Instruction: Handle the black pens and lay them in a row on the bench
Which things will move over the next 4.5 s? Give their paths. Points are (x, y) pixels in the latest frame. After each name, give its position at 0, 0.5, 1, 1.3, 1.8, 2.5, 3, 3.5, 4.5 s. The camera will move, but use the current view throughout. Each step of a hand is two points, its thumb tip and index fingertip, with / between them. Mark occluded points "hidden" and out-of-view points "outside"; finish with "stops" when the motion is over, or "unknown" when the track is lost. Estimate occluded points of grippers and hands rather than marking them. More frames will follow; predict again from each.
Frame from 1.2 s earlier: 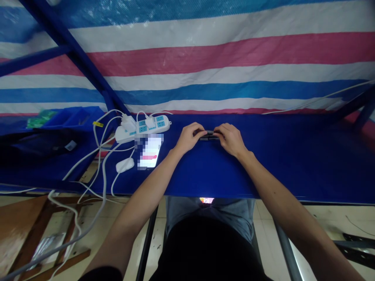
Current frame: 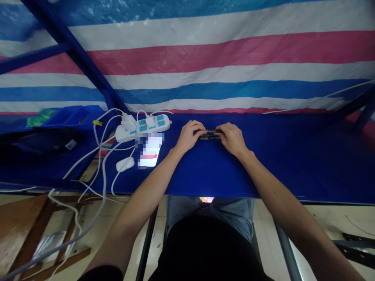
black pen with grey grip: (211, 131) (212, 131) (217, 124) (218, 125) (214, 124) (214, 128) stops
left hand: (206, 130)/(206, 132) (205, 129)/(206, 133) (203, 126)/(204, 126) (205, 129)/(206, 128) (200, 126)/(202, 123) (206, 132)/(207, 124) (209, 139)/(210, 131) (209, 140)/(211, 130) (208, 129)/(208, 131)
right hand: (216, 132)/(215, 132) (214, 131)/(214, 132) (240, 111)/(223, 123) (239, 112)/(227, 124) (227, 122)/(226, 122) (222, 129)/(222, 127) (216, 140)/(218, 133) (215, 140)/(218, 140) (216, 131)/(211, 131)

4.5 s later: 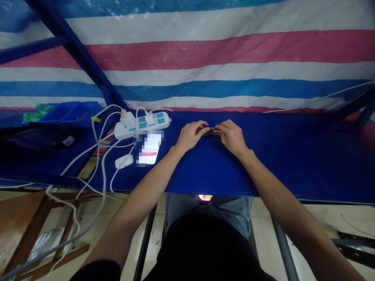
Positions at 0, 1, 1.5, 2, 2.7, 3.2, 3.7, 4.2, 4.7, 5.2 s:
left hand: (208, 127)/(208, 129) (203, 126)/(205, 127) (204, 126)/(204, 128) (204, 125)/(204, 131) (206, 127)/(206, 129) (202, 122)/(200, 130) (203, 123)/(201, 130) stops

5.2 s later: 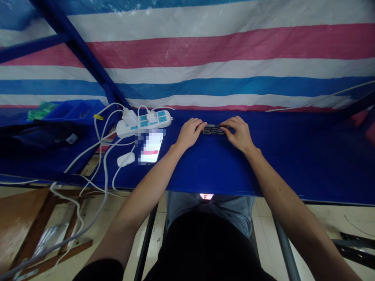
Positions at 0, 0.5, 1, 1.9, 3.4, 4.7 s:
left hand: (206, 123)/(203, 131) (207, 123)/(203, 131) (207, 123)/(201, 135) (208, 125)/(208, 129) (209, 127)/(211, 126) (209, 127)/(210, 130)

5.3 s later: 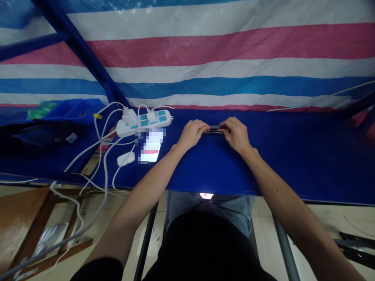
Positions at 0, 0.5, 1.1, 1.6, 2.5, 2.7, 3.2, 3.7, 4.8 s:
black pen with grey grip: (215, 127) (218, 120) (221, 121) (216, 119) hidden hidden hidden hidden (212, 131)
bunch of black pens: (214, 131) (214, 131) (214, 131) (214, 131) (213, 144) (213, 145) (216, 144) (215, 143) (213, 143)
left hand: (208, 126)/(209, 131) (204, 120)/(205, 122) (207, 123)/(207, 123) (203, 121)/(206, 119) (211, 150)/(213, 135) (211, 153)/(214, 137) (214, 145)/(217, 133) (210, 138)/(212, 138) (207, 131)/(208, 130)
right hand: (220, 128)/(219, 128) (238, 111)/(226, 116) (245, 108)/(226, 119) (226, 120)/(224, 118) (217, 150)/(210, 136) (217, 155)/(212, 137) (218, 152)/(218, 150) (221, 147)/(221, 146) (224, 135)/(214, 130)

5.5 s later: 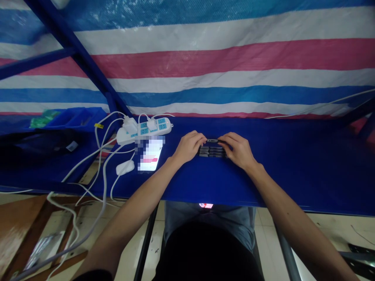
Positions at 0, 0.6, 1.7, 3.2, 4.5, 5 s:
left hand: (206, 139)/(206, 143) (209, 142)/(208, 140) (208, 141)/(207, 141) (209, 141)/(208, 141) (209, 141)/(209, 140) (202, 134)/(204, 134)

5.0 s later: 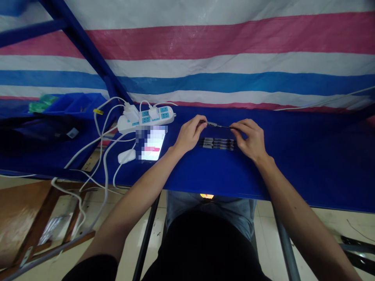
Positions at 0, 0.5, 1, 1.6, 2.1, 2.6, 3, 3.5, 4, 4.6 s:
black pen with grey grip: (221, 126) (219, 133) (218, 134) (219, 132) (220, 131) (219, 131) (219, 131) (218, 132) (225, 127) (227, 126)
left hand: (206, 124)/(207, 123) (215, 131)/(212, 139) (212, 133)/(214, 134) (213, 131)/(213, 134) (212, 129)/(211, 135) (212, 129)/(212, 134) (213, 131)/(213, 132) (212, 130)/(213, 134) (209, 126)/(210, 127) (211, 129)/(211, 128)
right hand: (233, 130)/(227, 128) (226, 134)/(221, 135) (225, 135)/(220, 134) (224, 133)/(222, 133) (226, 132)/(224, 132) (225, 134)/(222, 133) (225, 134)/(221, 132) (224, 134)/(220, 134) (246, 117)/(232, 123) (259, 110)/(238, 125)

